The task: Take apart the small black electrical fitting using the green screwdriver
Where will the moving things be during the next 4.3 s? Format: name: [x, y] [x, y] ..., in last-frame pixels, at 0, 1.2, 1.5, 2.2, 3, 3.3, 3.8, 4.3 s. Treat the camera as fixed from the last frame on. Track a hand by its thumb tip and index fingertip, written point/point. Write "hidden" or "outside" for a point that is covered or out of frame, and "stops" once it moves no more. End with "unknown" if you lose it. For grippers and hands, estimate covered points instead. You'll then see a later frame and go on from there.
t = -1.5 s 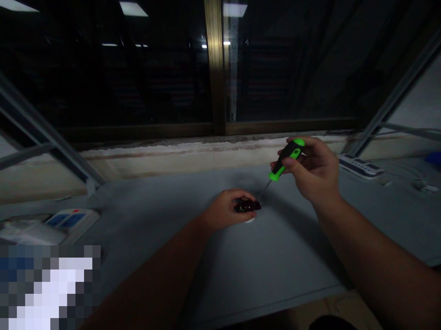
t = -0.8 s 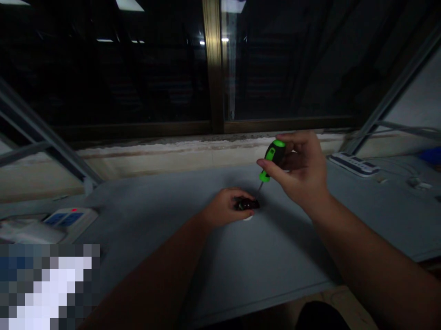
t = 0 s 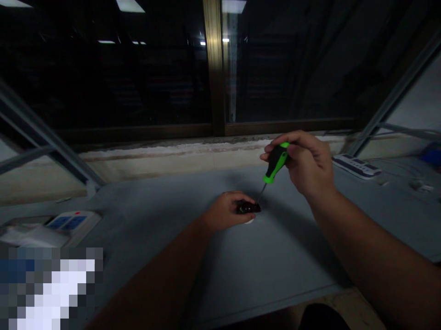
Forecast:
green and black screwdriver: [274, 169] [268, 168] [268, 171] [269, 169] [269, 171] [278, 170] [289, 166] [288, 166]
left hand: [255, 219]/[257, 206] [256, 219]/[256, 205] [256, 219]/[256, 205] [256, 219]/[255, 205] [256, 218]/[255, 206] [255, 217]/[255, 207] [256, 211]/[256, 208] [249, 207]/[253, 208]
right hand: [284, 143]/[273, 143] [274, 146]/[274, 137] [281, 149]/[278, 144] [291, 143]/[278, 133] [289, 148]/[272, 138] [282, 153]/[287, 140] [308, 143]/[304, 133] [301, 142]/[299, 135]

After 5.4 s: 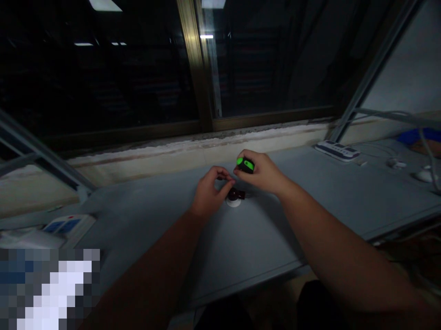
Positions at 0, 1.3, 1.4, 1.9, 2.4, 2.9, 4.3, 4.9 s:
green and black screwdriver: [245, 166] [243, 171] [243, 171] [242, 172] [242, 171] [242, 172] [245, 179] [274, 151]
left hand: [233, 181]/[228, 176] [231, 183]/[228, 176] [231, 183]/[229, 177] [231, 184]/[230, 176] [231, 185]/[231, 176] [228, 184]/[230, 175] [238, 204]/[244, 193] [234, 199]/[240, 184]
right hand: [237, 172]/[241, 168] [235, 179]/[239, 175] [236, 180]/[238, 175] [237, 181]/[237, 175] [238, 181]/[236, 175] [235, 180]/[236, 174] [244, 187]/[242, 183] [262, 138]/[268, 143]

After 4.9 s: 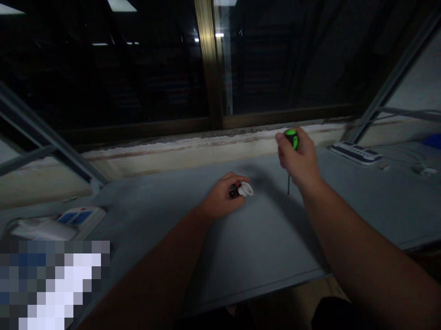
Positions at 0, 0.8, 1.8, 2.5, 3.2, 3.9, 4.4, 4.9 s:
green and black screwdriver: [290, 149] [277, 164] [268, 168] [256, 171] [262, 167] [266, 168] stops
black plug-in lamp socket with white rim: [240, 191] [251, 198] stops
left hand: [244, 198]/[250, 183] [258, 209]/[259, 191] [258, 207]/[257, 197] unknown
right hand: [278, 135]/[283, 141] [291, 145]/[281, 147] [267, 160]/[264, 159] [250, 171]/[249, 152] [277, 156]/[262, 147] [268, 156]/[262, 147] [264, 165]/[270, 151] [263, 164]/[275, 152]

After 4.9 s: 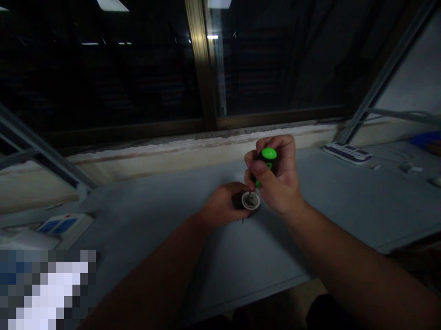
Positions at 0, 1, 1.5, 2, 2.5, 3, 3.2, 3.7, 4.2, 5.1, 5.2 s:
green and black screwdriver: [262, 171] [260, 171] [259, 176] [262, 172] [274, 169] [269, 173] [263, 177] [268, 177] [269, 176] [264, 168] [268, 172]
right hand: [256, 167]/[268, 154] [269, 154]/[262, 152] [259, 172]/[262, 159] [265, 162]/[259, 156] [301, 137]/[275, 154] [288, 145]/[267, 159] [279, 154]/[261, 165] [295, 148]/[273, 156] [299, 135]/[272, 145] [287, 138]/[274, 143] [294, 139]/[283, 143]

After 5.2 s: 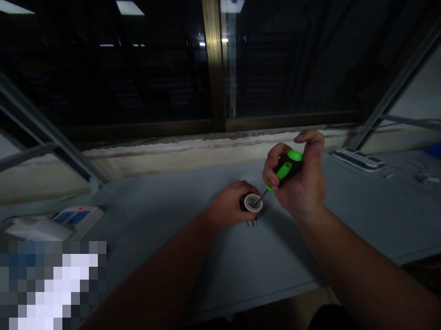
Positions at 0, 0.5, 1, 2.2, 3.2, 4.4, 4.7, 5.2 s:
green and black screwdriver: [281, 173] [278, 175] [277, 176] [275, 175] hidden [256, 194] [266, 184] [265, 180]
left hand: [258, 213]/[260, 199] [259, 213]/[261, 199] [258, 213]/[261, 199] [258, 214]/[259, 200] [255, 209]/[259, 196] [240, 206]/[247, 187] [245, 212]/[254, 196] [245, 207]/[250, 193]
right hand: [310, 142]/[297, 145] [305, 150]/[292, 150] [295, 155]/[289, 155] [296, 146]/[264, 152] unknown

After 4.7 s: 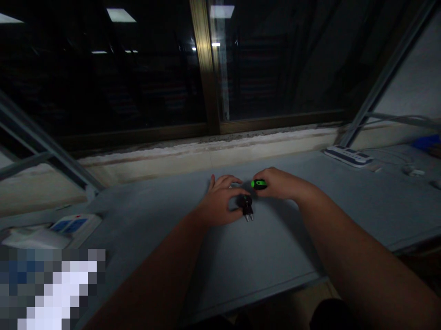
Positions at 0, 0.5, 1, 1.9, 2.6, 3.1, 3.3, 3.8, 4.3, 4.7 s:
green and black screwdriver: [260, 184] [261, 181] [269, 191] stops
black plug-in lamp socket with white rim: [244, 204] [245, 200] [240, 188] [238, 181] [239, 182] [236, 181] [236, 181] stops
left hand: [242, 212]/[250, 197] [242, 208]/[246, 194] [246, 197]/[246, 183] [245, 190]/[241, 175] [244, 189]/[240, 175] [242, 190]/[239, 173] [242, 190]/[238, 174] [246, 193]/[239, 178] [245, 195]/[237, 180] [245, 196]/[237, 181]
right hand: [257, 194]/[258, 195] [258, 189]/[254, 183] [257, 183]/[256, 174] [243, 185]/[241, 179] [243, 184]/[243, 179] [238, 183]/[241, 180] [238, 182]/[242, 181] [240, 183]/[242, 182] stops

